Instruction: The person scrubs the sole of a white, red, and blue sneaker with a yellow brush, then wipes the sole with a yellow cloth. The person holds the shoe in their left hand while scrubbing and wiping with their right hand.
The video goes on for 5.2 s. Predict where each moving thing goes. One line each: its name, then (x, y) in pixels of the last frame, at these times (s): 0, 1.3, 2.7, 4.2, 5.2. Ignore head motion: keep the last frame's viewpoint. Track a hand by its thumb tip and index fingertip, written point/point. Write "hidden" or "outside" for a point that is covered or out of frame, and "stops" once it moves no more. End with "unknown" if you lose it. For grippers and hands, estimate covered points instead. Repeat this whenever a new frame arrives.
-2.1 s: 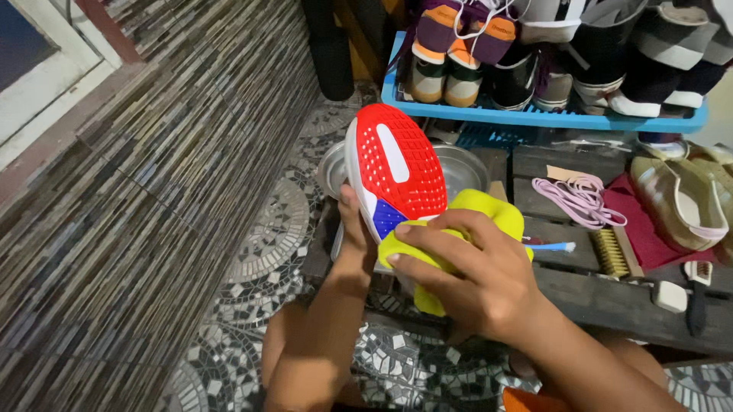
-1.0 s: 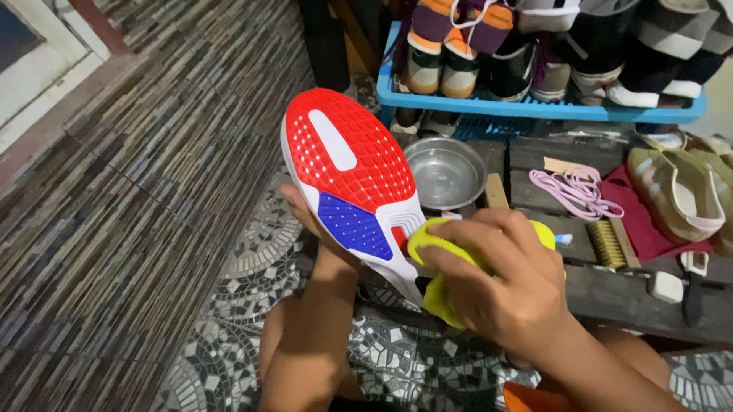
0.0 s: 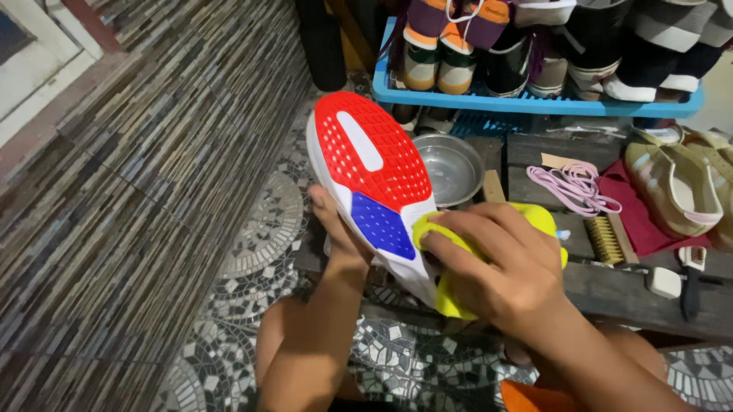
white sneaker with red and blue sole: (378, 197) (379, 188) (380, 197) (390, 209) (400, 208)
yellow cloth: (481, 250) (465, 252) (465, 277) (487, 254) (481, 238)
left hand: (312, 194)/(365, 151) (326, 206)/(343, 158) (357, 239)/(342, 164) (342, 239)/(366, 171) (368, 243)/(379, 166)
right hand: (445, 246)/(430, 240) (424, 261)/(422, 236) (451, 224)/(449, 211) (471, 209)/(459, 194) (462, 226)/(455, 215)

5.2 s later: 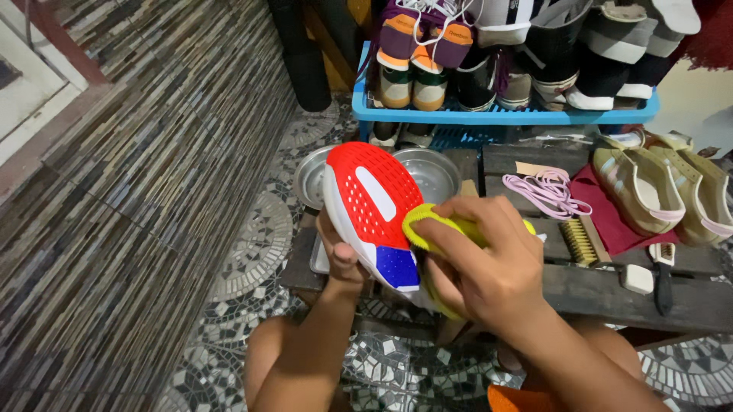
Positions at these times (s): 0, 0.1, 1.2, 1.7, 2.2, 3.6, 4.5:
white sneaker with red and blue sole: (376, 222) (376, 223) (370, 221) (377, 227) (372, 229) (369, 228) (339, 258)
yellow cloth: (449, 245) (448, 242) (454, 247) (470, 240) (474, 233) (499, 236) (444, 312)
left hand: (346, 257)/(355, 184) (348, 258)/(354, 182) (323, 241)/(357, 182) (328, 245)/(344, 183) (305, 239)/(358, 174) (298, 188)/(353, 159) (298, 205)/(336, 163)
right hand: (431, 235)/(423, 224) (431, 244)/(421, 228) (441, 237)/(429, 222) (450, 205)/(432, 205) (462, 206)/(444, 198) (404, 275)/(424, 258) (421, 276)/(405, 253)

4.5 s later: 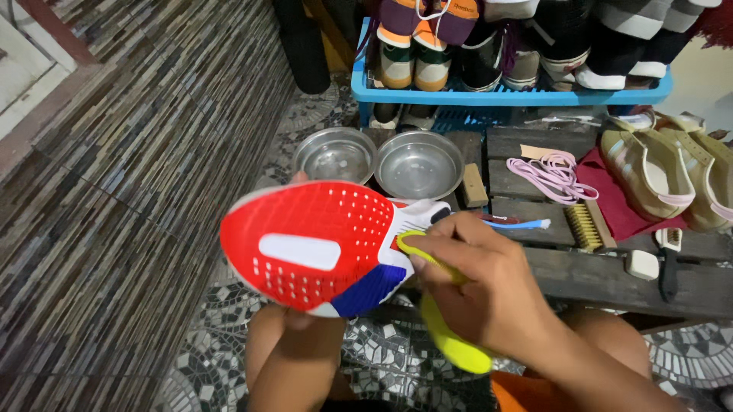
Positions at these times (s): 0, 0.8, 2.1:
yellow cloth: (444, 303) (418, 290) (453, 254)
left hand: (295, 191)/(334, 147) (281, 233)/(310, 198) unknown
right hand: (421, 266)/(405, 241) (418, 258)/(390, 247) (441, 246)/(412, 241)

